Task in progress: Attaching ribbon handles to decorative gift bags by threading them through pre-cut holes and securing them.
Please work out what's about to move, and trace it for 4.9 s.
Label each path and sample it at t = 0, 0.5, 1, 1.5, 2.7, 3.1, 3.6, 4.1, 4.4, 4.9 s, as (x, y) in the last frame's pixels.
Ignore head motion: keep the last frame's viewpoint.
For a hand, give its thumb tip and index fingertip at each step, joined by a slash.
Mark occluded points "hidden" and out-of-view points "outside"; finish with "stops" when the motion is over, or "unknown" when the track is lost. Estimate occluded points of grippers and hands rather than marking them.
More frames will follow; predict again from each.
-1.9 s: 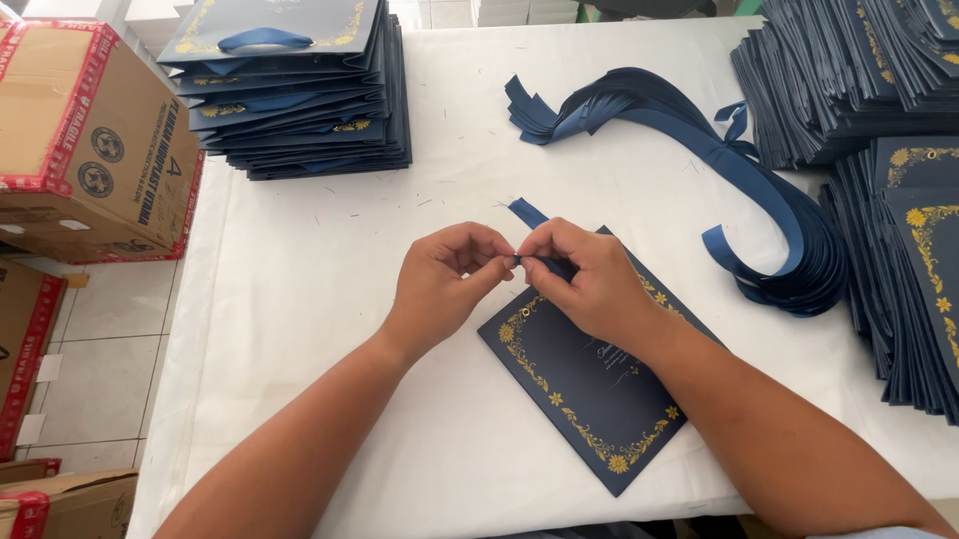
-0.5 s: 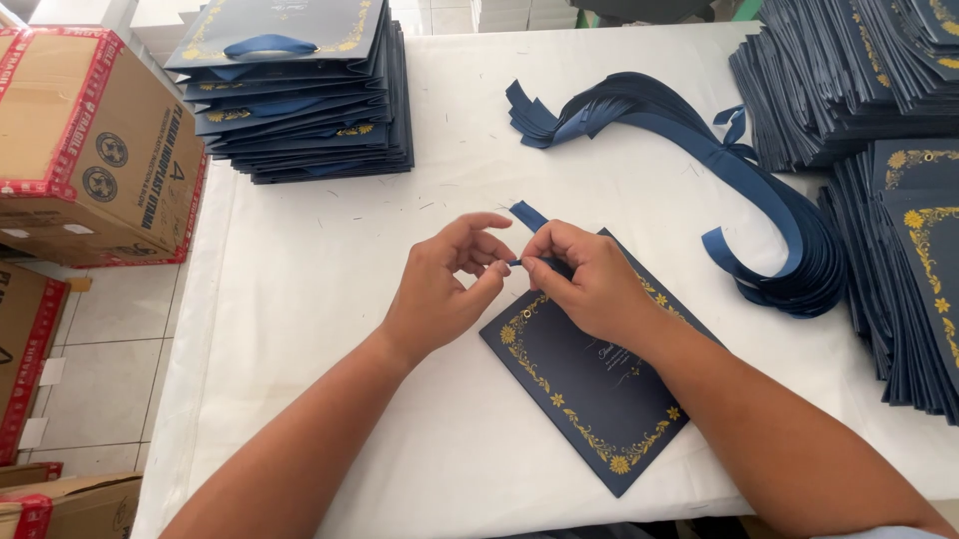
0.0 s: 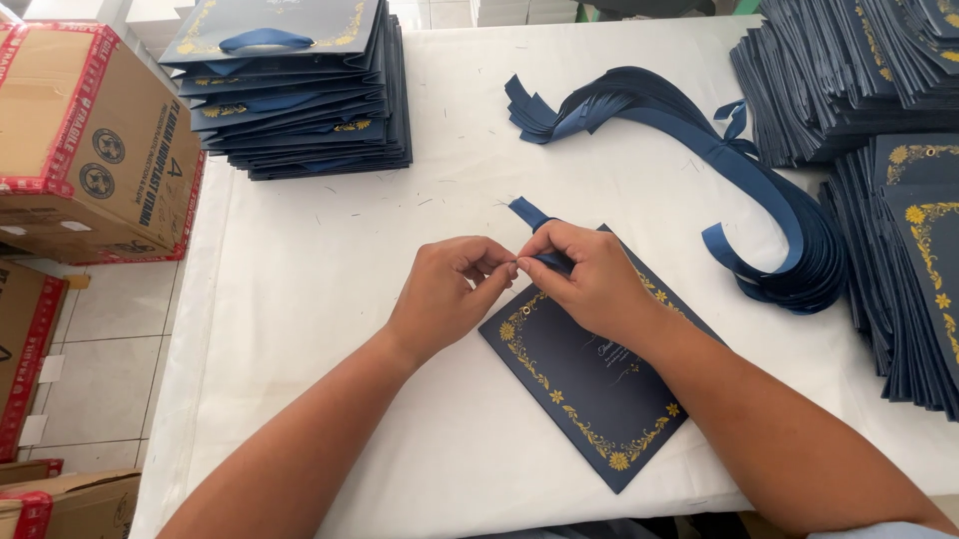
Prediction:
navy gift bag with gold floral border: (602, 356) (602, 356) (602, 356) (587, 342) (583, 318) (581, 309) (577, 307) (589, 324) (585, 331) (561, 361)
blue satin ribbon: (548, 252) (548, 253) (545, 250) (556, 225) (539, 214) (538, 206) (537, 206) (538, 204) (541, 204) (495, 262)
left hand: (513, 268)/(517, 268) (517, 260)/(523, 262) (520, 277)/(514, 262) (515, 315)/(506, 296) (499, 284)/(505, 277) (498, 285)/(515, 275) (496, 277)/(506, 268) (497, 279)/(509, 269) (465, 254)/(477, 236) (399, 205)/(405, 174)
right hand: (525, 258)/(527, 263) (527, 257)/(528, 260) (529, 258)/(536, 262) (532, 289)/(540, 289) (512, 283)/(524, 285) (519, 276)/(525, 277) (518, 282)/(520, 280) (503, 317)/(517, 263) (497, 316)/(518, 269) (504, 269)/(508, 227)

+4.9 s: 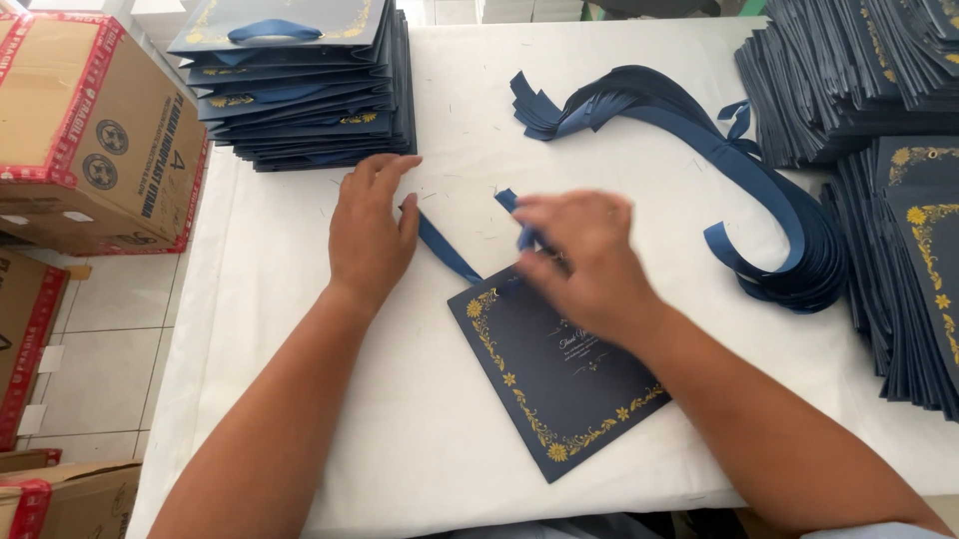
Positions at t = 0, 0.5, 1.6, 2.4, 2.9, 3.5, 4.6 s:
navy gift bag with gold floral border: (566, 353) (566, 384) (552, 411) (554, 393) (542, 402) (544, 414) (544, 414)
blue satin ribbon: (502, 255) (546, 268) (558, 324) (514, 307) (494, 311) (511, 323) (507, 262)
left hand: (406, 197)/(413, 166) (545, 346)/(527, 270) (568, 377)/(561, 302) (471, 248)/(459, 256) (453, 223)/(448, 236) (441, 195)/(448, 203) (504, 225)/(503, 228)
right hand: (512, 261)/(516, 219) (565, 247)/(572, 245) (592, 167)/(596, 184) (503, 288)/(514, 272) (486, 353)/(486, 306) (544, 225)/(556, 215) (518, 230)/(521, 236)

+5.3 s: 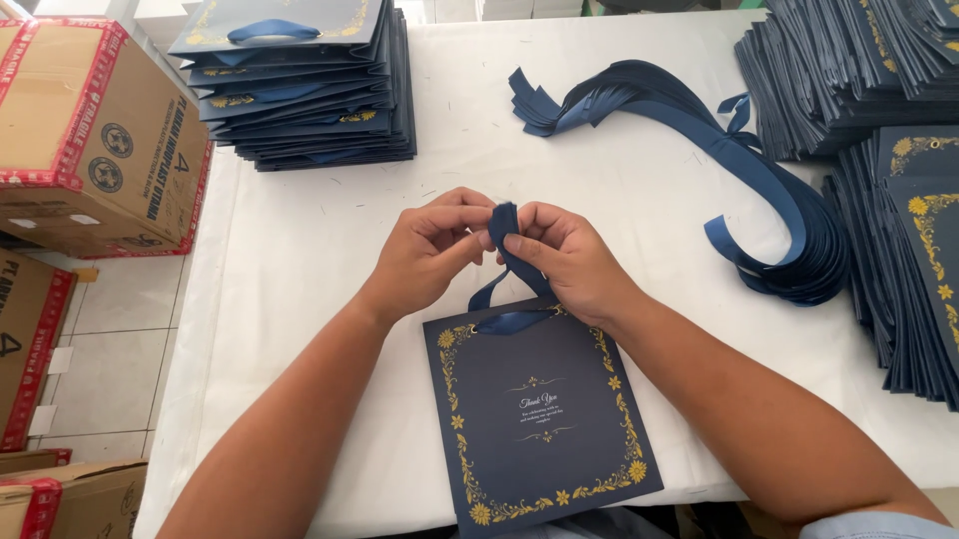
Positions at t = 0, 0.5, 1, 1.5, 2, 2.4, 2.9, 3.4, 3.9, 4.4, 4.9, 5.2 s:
navy gift bag with gold floral border: (539, 407) (539, 407) (539, 407) (539, 407) (538, 367) (542, 340) (546, 330) (534, 344) (543, 344) (549, 345) (549, 350) (552, 353)
blue satin ribbon: (512, 264) (511, 270) (509, 273) (499, 262) (485, 224) (499, 220) (496, 261) (486, 257) (492, 231) (504, 236) (507, 248) (500, 250)
left hand: (496, 233)/(512, 215) (510, 254)/(510, 229) (511, 238)/(505, 232) (488, 209)/(491, 221) (451, 181)/(457, 203) (467, 193)/(472, 209) (489, 267)/(485, 267) (473, 271)/(472, 258) (476, 242)/(490, 179) (491, 243)/(500, 176) (496, 246)/(507, 166) (479, 237)/(489, 158)
right hand: (498, 230)/(501, 239) (494, 252)/(500, 257) (498, 247)/(500, 250) (509, 239)/(508, 246) (513, 239)/(493, 273) (491, 236)/(500, 206) (493, 251)/(478, 240) (486, 251)/(481, 251) (498, 244)/(498, 256) (504, 243)/(509, 258) (501, 245)/(503, 234) (502, 242)/(505, 239)

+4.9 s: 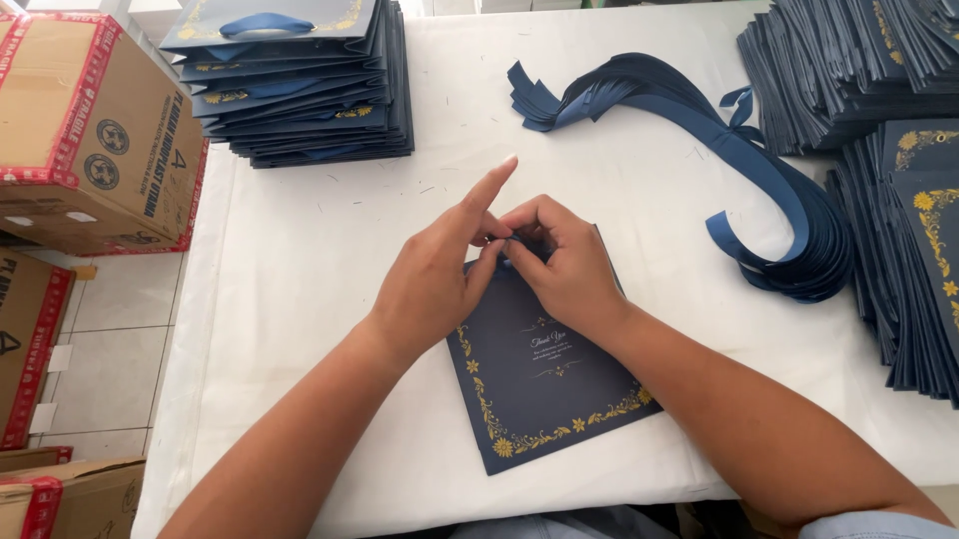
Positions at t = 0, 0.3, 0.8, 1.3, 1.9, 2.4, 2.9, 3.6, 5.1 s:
navy gift bag with gold floral border: (550, 347) (552, 351) (549, 351) (548, 353) (555, 351) (557, 355) (563, 366) stops
blue satin ribbon: (506, 244) (500, 247) (504, 246) (514, 238) (500, 228) (506, 235) (504, 224) (500, 228) (497, 240)
left hand: (495, 242)/(506, 161) (478, 233)/(488, 153) (488, 233)/(435, 167) (507, 237)/(510, 225) (488, 216)/(495, 221) (497, 222)/(498, 222) (498, 228)/(499, 211) (504, 233)/(502, 195) (487, 242)/(490, 228)
right hand: (500, 241)/(503, 230) (502, 238)/(505, 235) (509, 237)/(504, 237) (517, 234)/(535, 227) (509, 226)/(506, 227) (512, 228)/(507, 243) (517, 219)/(506, 233) (516, 226)/(505, 235) (511, 232)/(506, 246)

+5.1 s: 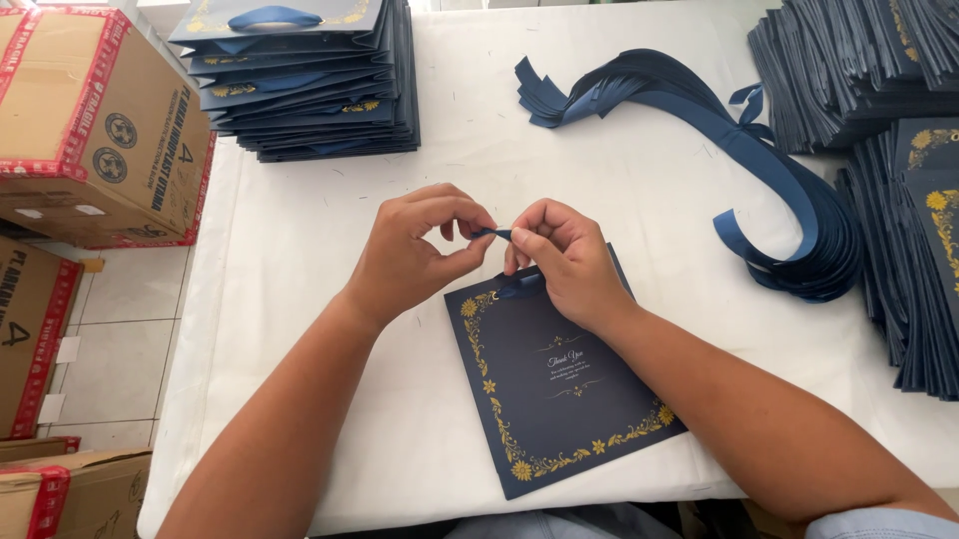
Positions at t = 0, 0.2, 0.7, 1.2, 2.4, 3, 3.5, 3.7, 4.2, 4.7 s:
navy gift bag with gold floral border: (565, 370) (565, 370) (565, 370) (565, 370) (565, 369) (638, 385) (607, 411) (590, 391) (620, 381) (675, 369)
blue satin ribbon: (502, 237) (509, 229) (507, 251) (524, 254) (527, 222) (722, 321) (593, 401) (572, 380) (581, 395) hidden
left hand: (492, 239)/(495, 225) (486, 206)/(479, 176) (512, 225)/(529, 222) (520, 247)/(533, 249) (492, 309)/(486, 284) (559, 421)/(523, 418) (604, 464)/(542, 406) (600, 457)/(535, 413) (603, 467)/(533, 398) (637, 485)/(571, 426)
right hand: (516, 230)/(511, 243) (513, 236)/(513, 237) (540, 217)/(550, 196) (518, 239)/(526, 236) (572, 181)/(570, 177) (791, 275)/(740, 289) (624, 366)/(632, 366) (701, 382)/(667, 400) (598, 417)/(604, 338) (620, 387)/(599, 380)

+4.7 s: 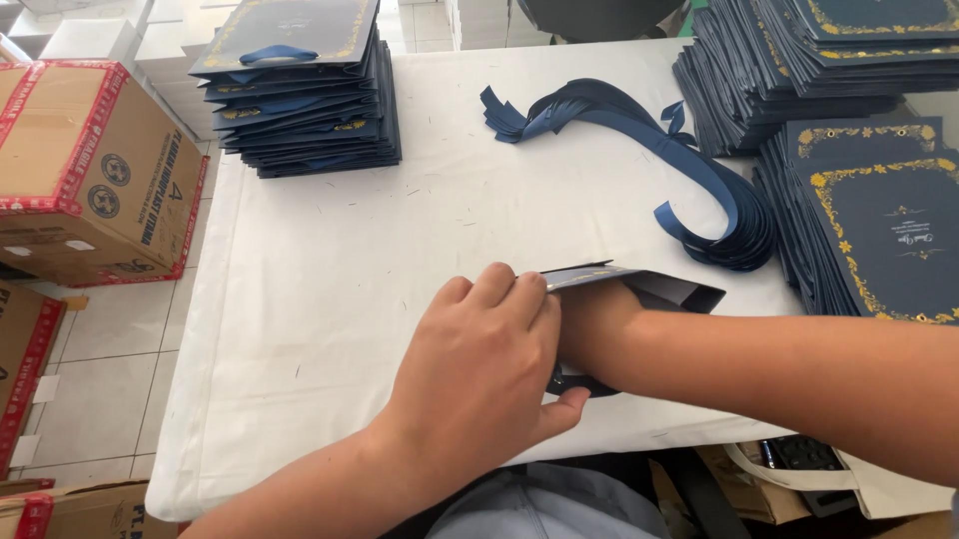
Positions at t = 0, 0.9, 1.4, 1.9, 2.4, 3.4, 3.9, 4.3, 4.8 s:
navy gift bag with gold floral border: (614, 307) (605, 316) (559, 257) (518, 261) (516, 300) (521, 293) stops
blue satin ribbon: hidden hidden hidden hidden (689, 158) (598, 181) (512, 171) (583, 178) (685, 188)
left hand: (582, 386)/(526, 338) (603, 419)/(552, 361) (491, 244)/(499, 232) (450, 207)/(469, 173) (472, 228)/(483, 200) (531, 266)/(480, 178) (401, 181)/(399, 195) (448, 194)/(432, 159) (518, 232)/(514, 220)
right hand: (578, 341)/(562, 340) (564, 378)/(588, 389) (685, 261)/(690, 156) (583, 365)/(572, 302) (673, 158)/(701, 145) (528, 232)/(532, 232) (628, 140)/(626, 143) unknown

